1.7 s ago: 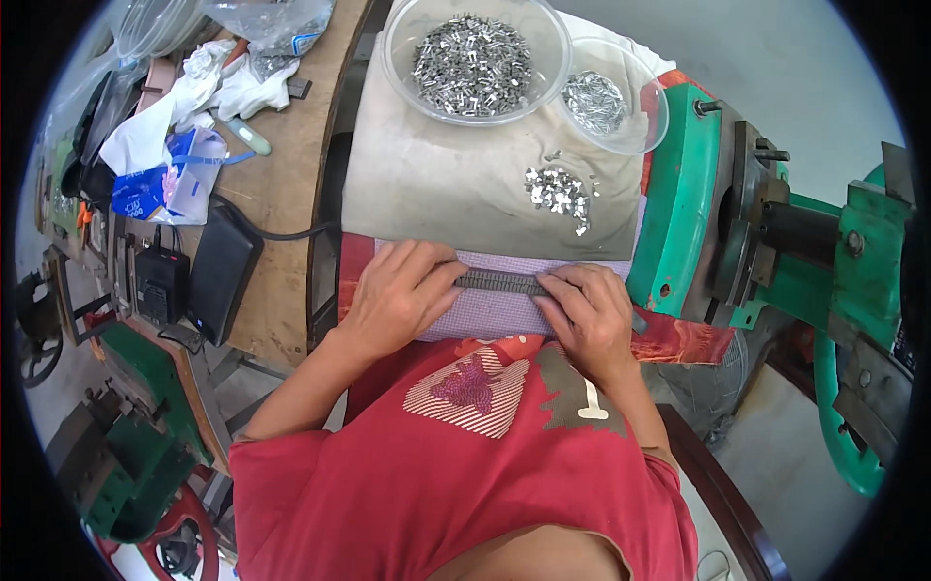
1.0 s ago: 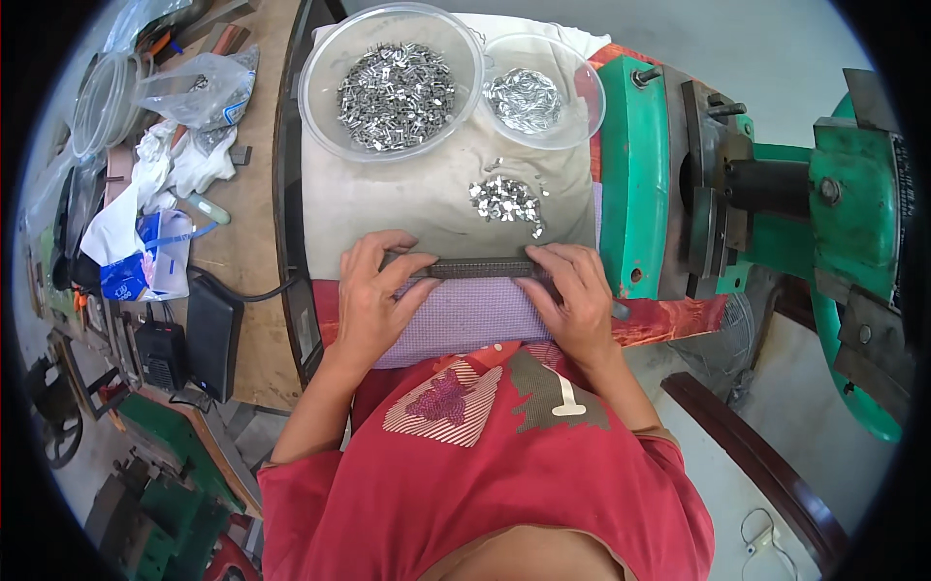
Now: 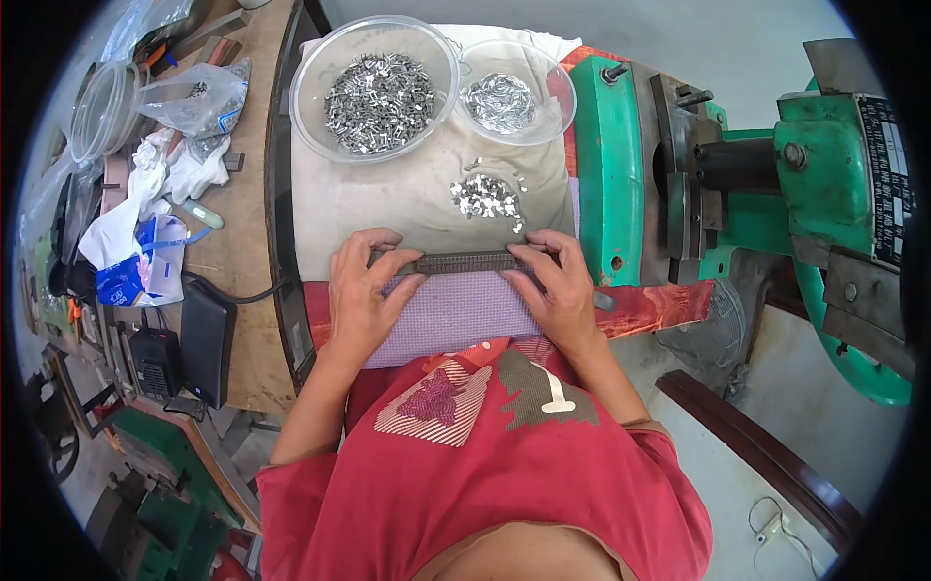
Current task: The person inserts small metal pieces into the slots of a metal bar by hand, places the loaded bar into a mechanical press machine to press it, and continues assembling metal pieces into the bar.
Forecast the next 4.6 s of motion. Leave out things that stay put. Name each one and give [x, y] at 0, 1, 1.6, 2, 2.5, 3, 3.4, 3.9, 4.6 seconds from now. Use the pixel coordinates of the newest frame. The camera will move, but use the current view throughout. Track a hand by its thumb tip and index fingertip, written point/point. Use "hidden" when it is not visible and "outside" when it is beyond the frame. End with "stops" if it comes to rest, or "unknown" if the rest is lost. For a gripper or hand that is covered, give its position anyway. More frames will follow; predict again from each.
left hand: [416, 283]/[412, 256] [415, 287]/[411, 253] [417, 284]/[409, 248] [416, 282]/[409, 247] [421, 278]/[415, 249] [496, 142]/[495, 108] [522, 113]/[521, 87] [505, 114]/[499, 107] [523, 118]/[522, 114]
right hand: [506, 277]/[516, 249] [515, 128]/[513, 99] [485, 115]/[486, 106] [480, 112]/[476, 103] [491, 116]/[493, 108] [520, 92]/[517, 93] [529, 92]/[519, 95] [522, 105]/[511, 104] [537, 101]/[521, 106]

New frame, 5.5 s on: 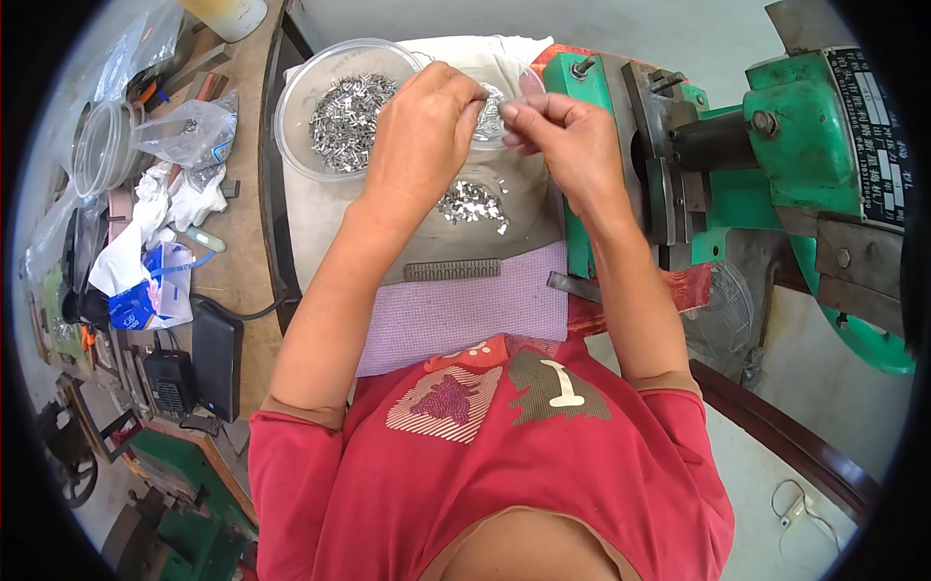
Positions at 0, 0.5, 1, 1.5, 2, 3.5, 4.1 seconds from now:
slotted metal bar: [452, 269] [452, 269] [452, 269] [439, 277] [433, 273] stops
small thin metal pins: [502, 110] hidden hidden hidden [431, 254] [416, 259] [417, 259]
left hand: [471, 106]/[474, 95] [412, 273]/[414, 257] [430, 288]/[427, 259] [412, 297]/[401, 271] stops
right hand: [500, 111]/[498, 117] [460, 249]/[473, 245] [467, 246]/[473, 237] [468, 250]/[469, 239] [434, 254]/[439, 247] [422, 266]/[427, 253] [426, 268]/[428, 255]

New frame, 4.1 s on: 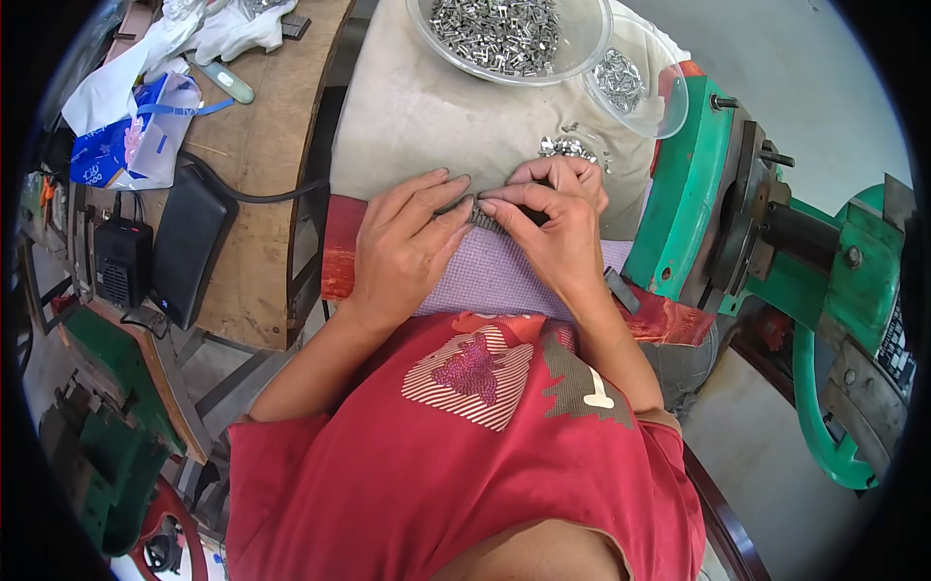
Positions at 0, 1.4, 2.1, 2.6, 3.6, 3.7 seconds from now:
slotted metal bar: [495, 222] [493, 220] [504, 224] [513, 228] [524, 242] [524, 242]
small thin metal pins: [479, 199] [477, 202] [494, 210] [542, 205] hidden hidden
left hand: [454, 232]/[465, 205] [456, 229]/[458, 210] [453, 230]/[456, 208] [452, 233]/[456, 208] [460, 206]/[467, 193] [460, 206]/[467, 193]
right hand: [486, 213]/[492, 199] [484, 216]/[496, 200] [502, 221]/[514, 205] [555, 221]/[563, 209] [539, 210]/[547, 207] [538, 208]/[545, 206]

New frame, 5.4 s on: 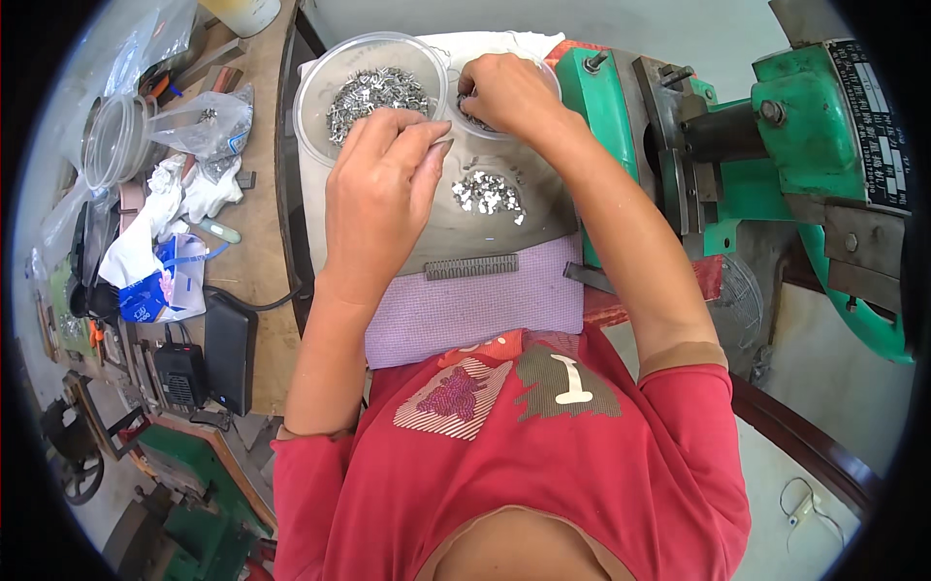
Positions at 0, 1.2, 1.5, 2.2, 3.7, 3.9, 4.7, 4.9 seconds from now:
small thin metal pins: [442, 141] hidden hidden hidden [474, 256] stops
left hand: [435, 152]/[438, 130] [545, 95]/[547, 101] [558, 93]/[551, 90] [541, 104]/[548, 103] [432, 288]/[418, 265] stops
right hand: [475, 101]/[473, 92] [561, 75]/[547, 80] [565, 86]/[561, 81] [579, 82]/[558, 93] [482, 257]/[483, 250] stops

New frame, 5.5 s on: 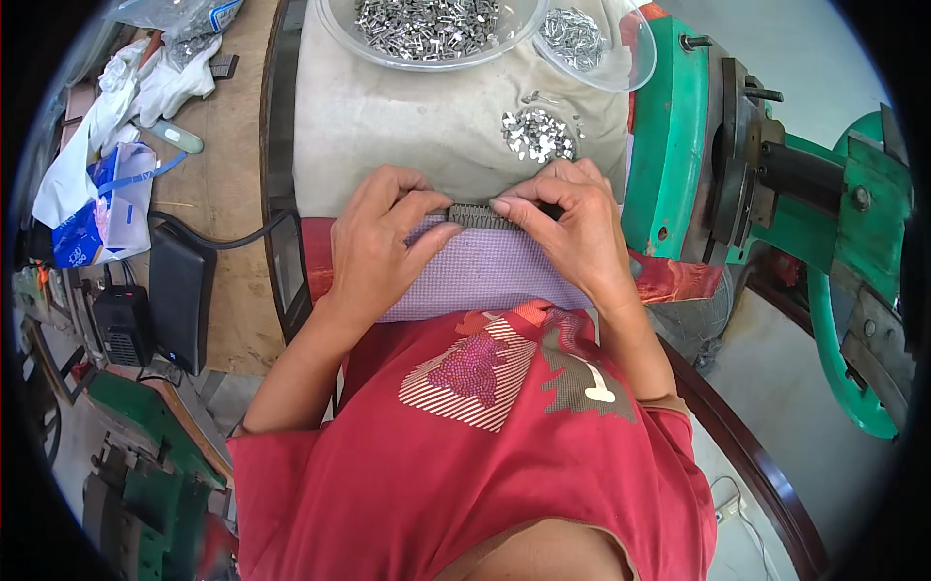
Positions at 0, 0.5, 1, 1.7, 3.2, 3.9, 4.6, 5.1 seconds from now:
slotted metal bar: [484, 216] hidden hidden hidden [461, 218] stops
small thin metal pins: [489, 202] [508, 209] [516, 210] [526, 211] [532, 213] [542, 216] [533, 212] [509, 208]
right hand: [500, 212]/[510, 199] [519, 216]/[526, 202] [524, 217]/[534, 205] [535, 219]/[544, 207] [546, 226]/[550, 211] [552, 231]/[559, 223] [547, 213]/[542, 206] [517, 214]/[520, 204]

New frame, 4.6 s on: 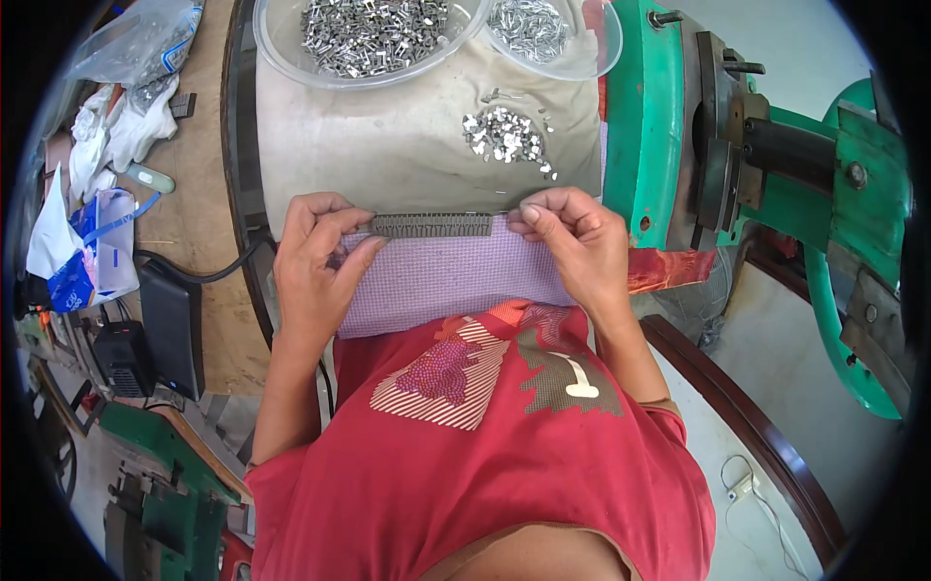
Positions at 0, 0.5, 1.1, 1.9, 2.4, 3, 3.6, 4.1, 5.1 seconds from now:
slotted metal bar: [429, 225] [430, 226] [429, 225] [427, 225] [427, 225] [428, 225] [445, 219] [468, 214] [451, 224]
flat dark metal strip: hidden [620, 258] [620, 258] [620, 258] [620, 258] [620, 258] [620, 258] [592, 246] [471, 220]
small thin metal pins: [509, 212] [484, 211] [499, 212] hidden hidden hidden hidden hidden hidden
right hand: [523, 212]/[518, 205] [492, 216]/[494, 205] [512, 221]/[514, 209] [502, 201]/[510, 194] [512, 206]/[525, 205] [573, 109]/[595, 106] [584, 272]/[596, 259] [600, 265]/[612, 245] [509, 239]/[508, 211]

